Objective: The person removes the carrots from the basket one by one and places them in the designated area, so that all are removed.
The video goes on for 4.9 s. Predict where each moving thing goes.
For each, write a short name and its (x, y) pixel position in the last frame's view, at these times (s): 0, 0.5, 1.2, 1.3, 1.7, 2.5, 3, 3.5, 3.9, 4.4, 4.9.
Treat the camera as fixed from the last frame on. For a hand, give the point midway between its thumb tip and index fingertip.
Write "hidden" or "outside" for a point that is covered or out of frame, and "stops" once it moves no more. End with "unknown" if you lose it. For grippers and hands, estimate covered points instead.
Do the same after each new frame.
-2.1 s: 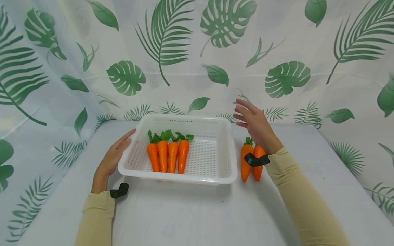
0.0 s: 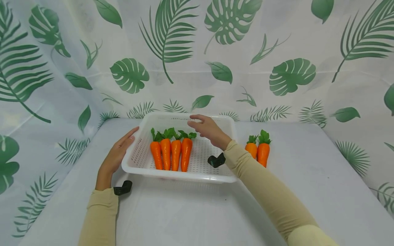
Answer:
right hand: (195, 120) (193, 126) (191, 133) (191, 134) (192, 135) (189, 142) stops

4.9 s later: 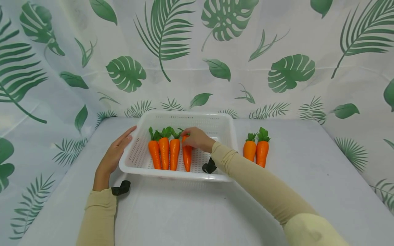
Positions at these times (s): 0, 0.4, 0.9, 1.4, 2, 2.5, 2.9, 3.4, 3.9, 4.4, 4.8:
orange carrot with green leaves: (187, 152) (187, 150) (187, 148) (185, 147) (183, 145) (188, 142) (195, 141) (205, 140) (214, 139) (224, 139) (235, 140)
right hand: (188, 141) (189, 137) (189, 134) (187, 133) (185, 130) (190, 126) (199, 125) (208, 124) (218, 123) (228, 122) (240, 123)

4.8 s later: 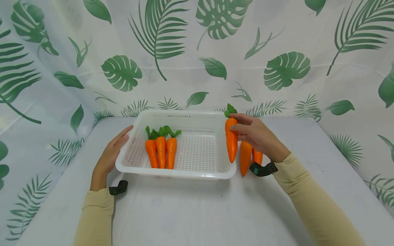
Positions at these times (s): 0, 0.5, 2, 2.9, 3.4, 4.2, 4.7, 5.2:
orange carrot with green leaves: (231, 139) (245, 142) (269, 147) (270, 151) stops
right hand: (236, 122) (249, 124) (275, 132) (277, 137) stops

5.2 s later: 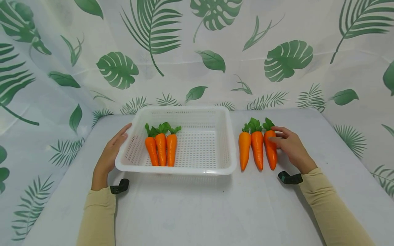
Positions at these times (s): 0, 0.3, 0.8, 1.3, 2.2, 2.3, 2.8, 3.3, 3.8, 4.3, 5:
right hand: (276, 132) (277, 131) (280, 130) (285, 126) (295, 114) (294, 114) (288, 113) (280, 113) (273, 108) (262, 103) (250, 97)

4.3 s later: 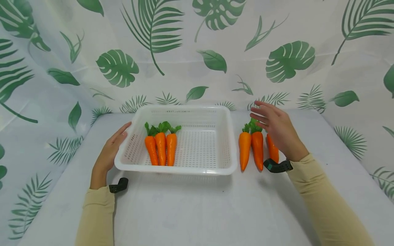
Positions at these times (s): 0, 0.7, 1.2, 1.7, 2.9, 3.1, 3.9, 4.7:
right hand: (263, 103) (252, 98) (241, 96) (226, 91) (199, 94) (195, 96) (179, 109) (178, 124)

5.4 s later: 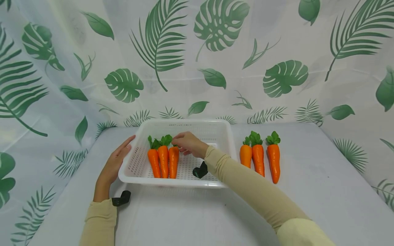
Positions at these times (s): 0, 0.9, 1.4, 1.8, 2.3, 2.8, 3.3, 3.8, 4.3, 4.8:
orange carrot with green leaves: (174, 161) (174, 161) (174, 161) (174, 161) (174, 161) (175, 161) (175, 159) (175, 155) (176, 150) (181, 147)
right hand: (179, 142) (178, 145) (177, 147) (177, 149) (178, 149) (179, 148) (178, 145) (178, 139) (179, 134) (184, 130)

